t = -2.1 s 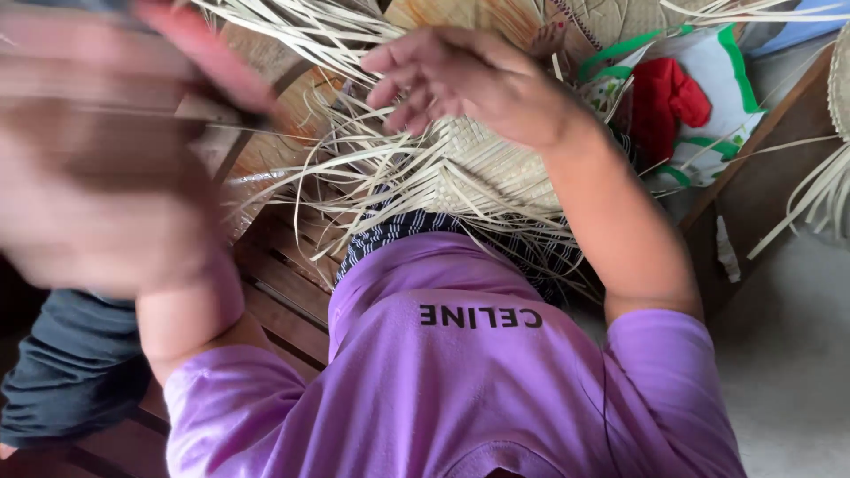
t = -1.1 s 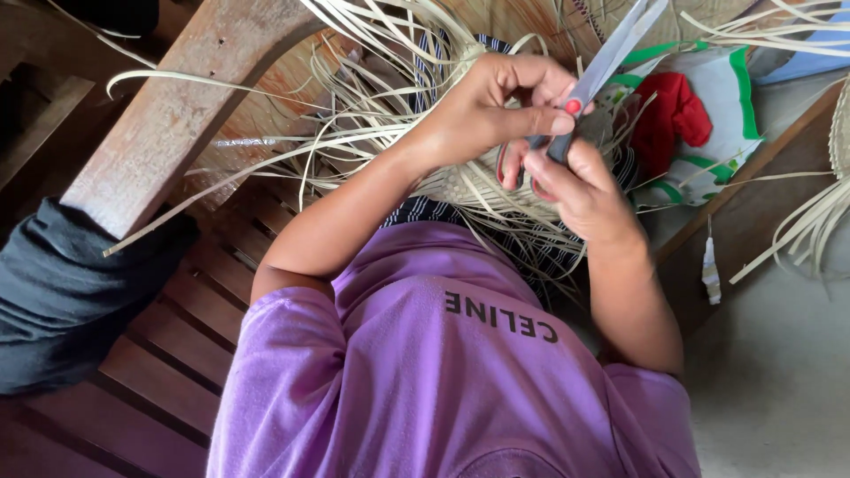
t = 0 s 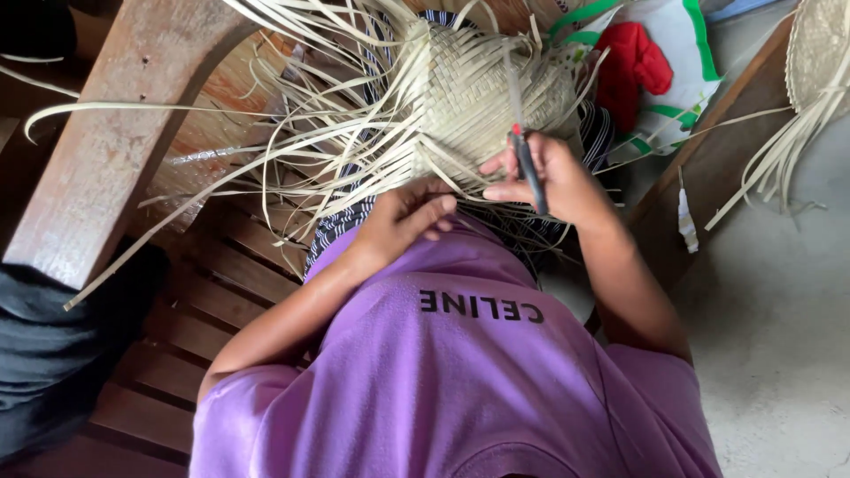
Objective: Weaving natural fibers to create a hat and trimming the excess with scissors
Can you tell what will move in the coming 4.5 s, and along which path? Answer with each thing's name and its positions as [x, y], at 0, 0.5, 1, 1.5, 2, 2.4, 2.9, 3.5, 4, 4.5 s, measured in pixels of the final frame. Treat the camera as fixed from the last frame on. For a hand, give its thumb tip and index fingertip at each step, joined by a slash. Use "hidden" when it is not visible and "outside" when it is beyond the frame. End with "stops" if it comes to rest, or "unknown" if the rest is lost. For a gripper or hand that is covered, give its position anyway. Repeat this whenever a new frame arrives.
black and red scissors: [518, 133] [538, 165] [547, 159] [582, 130] [551, 104] [592, 99] [598, 166] [593, 200] [589, 194] [676, 239]
partly woven straw hat: [485, 106] [509, 106] [533, 92] [534, 103] [505, 140] [508, 119] [531, 116] [543, 119] [526, 120] [537, 110]
left hand: [453, 204]/[456, 199] [496, 181]/[492, 199] [529, 165]/[523, 180] [486, 145]/[465, 141] [452, 131]/[450, 152] [536, 183]/[534, 185] [528, 127]/[546, 116] [577, 186]/[576, 183] [563, 198]/[558, 188] [561, 175]/[559, 178]
right hand: [487, 195]/[510, 174] [498, 219]/[508, 206] [512, 208]/[531, 197] [564, 184]/[577, 165] [546, 152]/[549, 136] [567, 171]/[585, 160] [578, 224]/[581, 210] [568, 248]/[582, 241] [582, 261]/[571, 228] [649, 291]/[662, 257]

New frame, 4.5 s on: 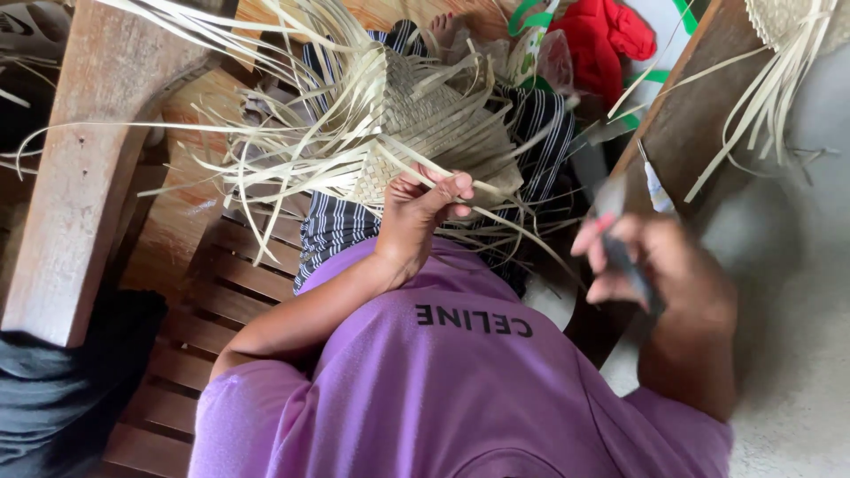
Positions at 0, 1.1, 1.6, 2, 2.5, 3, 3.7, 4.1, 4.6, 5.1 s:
black and red scissors: [608, 228] [508, 248] [489, 221] [490, 220] [488, 218] [484, 207] [477, 211] [477, 212] [474, 211] [485, 192]
partly woven straw hat: [425, 122] [416, 128] [416, 127] [406, 123] [409, 122] [405, 117] [414, 120] [413, 121] [408, 122] [398, 119]
left hand: [465, 182]/[463, 185] [444, 173]/[455, 160] [441, 183]/[450, 175] [430, 180]/[436, 181] [441, 187]/[434, 190] [415, 165]/[431, 168] [423, 176]/[426, 175] [428, 182]/[427, 174] [426, 182]/[422, 176] [394, 167]/[419, 174]
right hand: [587, 289]/[597, 251] [504, 301]/[515, 275] [482, 264]/[500, 250] [488, 263]/[505, 255] [488, 264]/[503, 250] [484, 249]/[507, 240] [469, 253]/[500, 235] [478, 256]/[498, 239] [476, 254]/[497, 247] [483, 238]/[499, 227]

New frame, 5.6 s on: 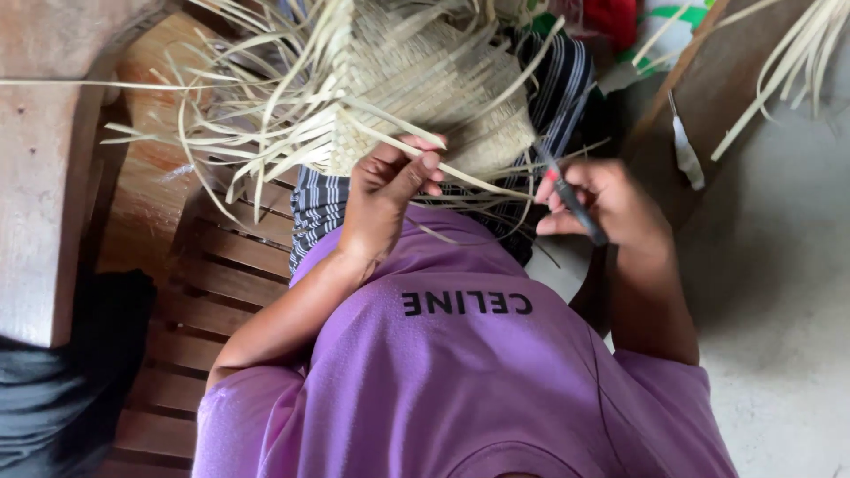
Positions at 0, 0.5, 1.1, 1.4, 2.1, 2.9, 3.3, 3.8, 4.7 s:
black and red scissors: [555, 178] [540, 156] outside outside [561, 163] [522, 210] [523, 210] [508, 188] [492, 185]
partly woven straw hat: [414, 86] [432, 90] [448, 99] [449, 100] [420, 81] [406, 86] [404, 85] [403, 84] [393, 77]
left hand: [437, 156]/[441, 145] [446, 166]/[446, 153] [453, 167]/[456, 155] [459, 168]/[461, 155] [457, 162]/[457, 162] [449, 143]/[450, 147] [437, 151]/[443, 145] [437, 155]/[444, 152] [416, 154]/[416, 147]
right hand: [535, 228]/[549, 205] [514, 186]/[534, 157] [819, 91]/[843, 103] outside [535, 211]/[545, 168] [515, 267]/[535, 237] [520, 270]/[544, 245] [507, 234]/[546, 220] [489, 239]/[533, 216]

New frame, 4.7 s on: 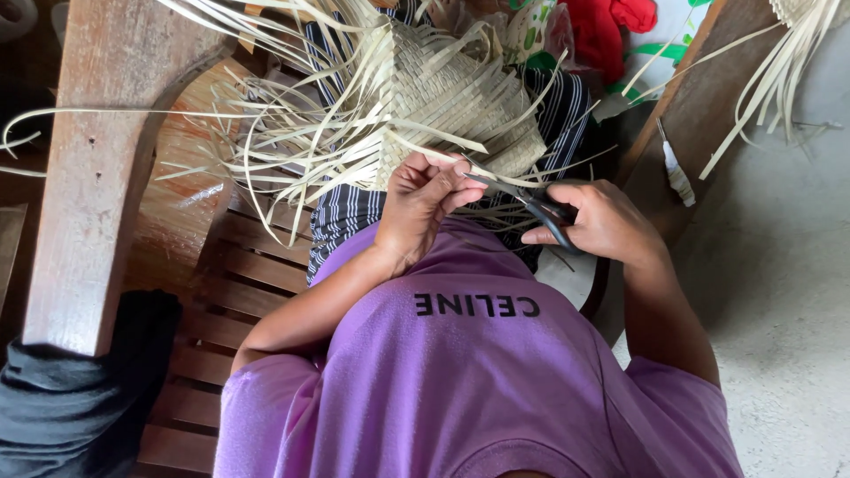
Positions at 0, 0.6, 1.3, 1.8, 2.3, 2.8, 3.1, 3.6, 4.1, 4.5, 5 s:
black and red scissors: [525, 197] [516, 192] [523, 197] [527, 201] [614, 165] [747, 151] [732, 123] [747, 103] [746, 86] stops
partly woven straw hat: [445, 104] [440, 103] [444, 102] [445, 101] [457, 103] [501, 102] [509, 107] [513, 102] [490, 79] [445, 76] [423, 67]
awl with white wrapped handle: [676, 170] [676, 170] [676, 170] [676, 170] [676, 170] [676, 170] [676, 170] [676, 170] [678, 165] [676, 130] [434, 102]
left hand: [464, 170]/[462, 163] [461, 169]/[461, 165] [466, 169]/[466, 166] [469, 170]/[467, 168] [462, 173]/[461, 170] [463, 158]/[476, 157] [476, 159]/[481, 178] [481, 158]/[475, 186] [370, 141]/[386, 153] [370, 107]/[373, 97] [367, 109]/[377, 114]
right hand: [524, 245]/[562, 223] [518, 242]/[556, 221] [529, 244]/[547, 225] [530, 241]/[551, 228] [602, 217]/[604, 191] [754, 189]/[769, 180] [748, 154]/[765, 142] [750, 140]/[768, 135] [684, 170]/[693, 165] [686, 97]/[682, 97] [395, 102]/[391, 108]

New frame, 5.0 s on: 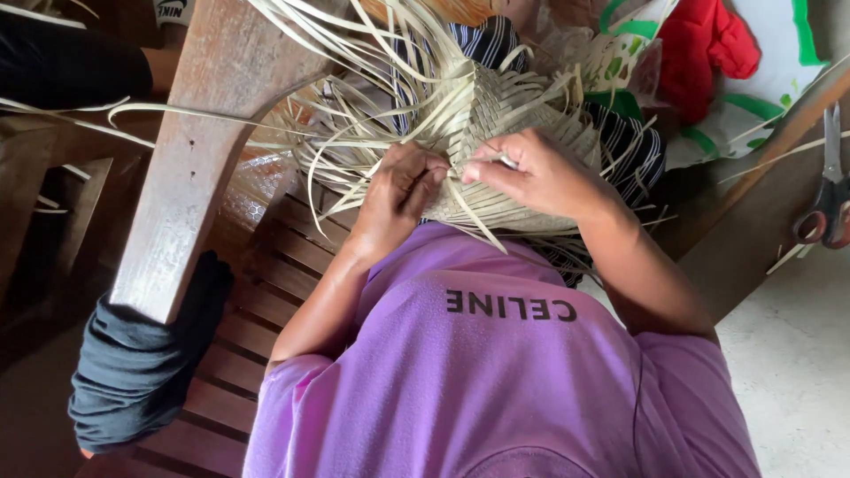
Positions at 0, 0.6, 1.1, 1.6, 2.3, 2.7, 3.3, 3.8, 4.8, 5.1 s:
partly woven straw hat: [505, 139] [496, 144] [494, 152] [490, 149] [488, 160] [489, 162] [485, 150] [480, 144] stops
awl with white wrapped handle: [505, 161] [507, 190] [501, 168] [475, 186] [478, 162] [520, 154] [595, 139] [584, 133] [590, 140] [580, 133]
left hand: [442, 170]/[450, 173] [448, 186]/[460, 178] [453, 212]/[448, 188] [452, 204]/[451, 196] [448, 207]/[442, 198] [438, 191]/[445, 193] [433, 176]/[436, 184] [457, 192]/[447, 184] [437, 176]/[432, 186] [436, 184]/[428, 187]
right hand: [470, 167]/[464, 169] [481, 201]/[482, 202] [486, 178]/[481, 174] [457, 197]/[455, 194] [461, 185]/[466, 184] [514, 141]/[501, 127] [491, 157]/[464, 165] [482, 164]/[464, 166] [494, 177]/[474, 184] [482, 164]/[460, 168]

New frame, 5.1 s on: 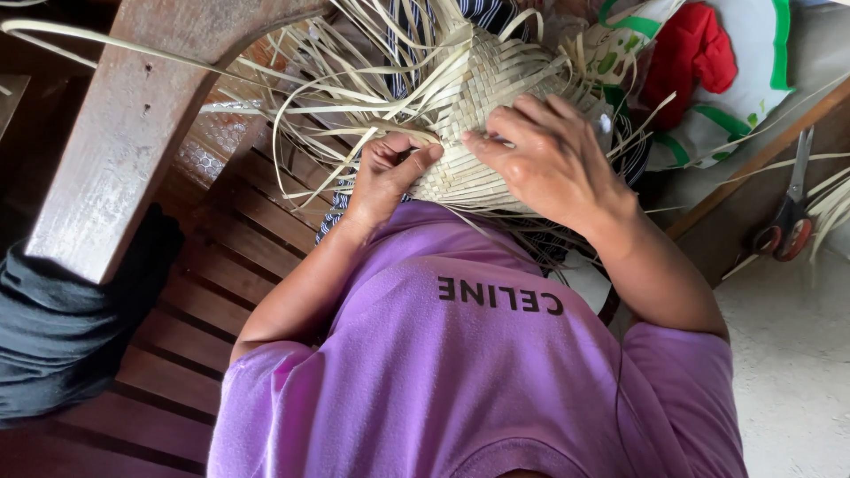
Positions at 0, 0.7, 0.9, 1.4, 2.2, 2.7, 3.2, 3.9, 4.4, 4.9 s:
partly woven straw hat: [502, 119] [494, 123] [503, 121] [502, 126] [619, 213] [540, 159] [517, 137] [517, 133] [515, 136] [513, 139]
awl with white wrapped handle: [603, 123] [572, 103] [587, 130] [626, 183] [692, 271] hidden hidden [573, 180] [566, 191] hidden
left hand: [441, 159]/[432, 160] [433, 152]/[433, 168] [447, 157]/[443, 162] [436, 155]/[429, 167] [647, 206]/[648, 202] [470, 156]/[466, 162] [453, 159]/[453, 149] [438, 154]/[433, 149] [444, 166]/[437, 163] [437, 160]/[428, 166]
right hand: [501, 143]/[476, 144] [469, 132]/[448, 139] [490, 157]/[477, 156] [506, 138]/[487, 140] [682, 238]/[684, 226] [499, 197]/[479, 175] [501, 161]/[483, 155] [498, 159]/[475, 153] [480, 161]/[473, 159] [476, 153]/[463, 155]

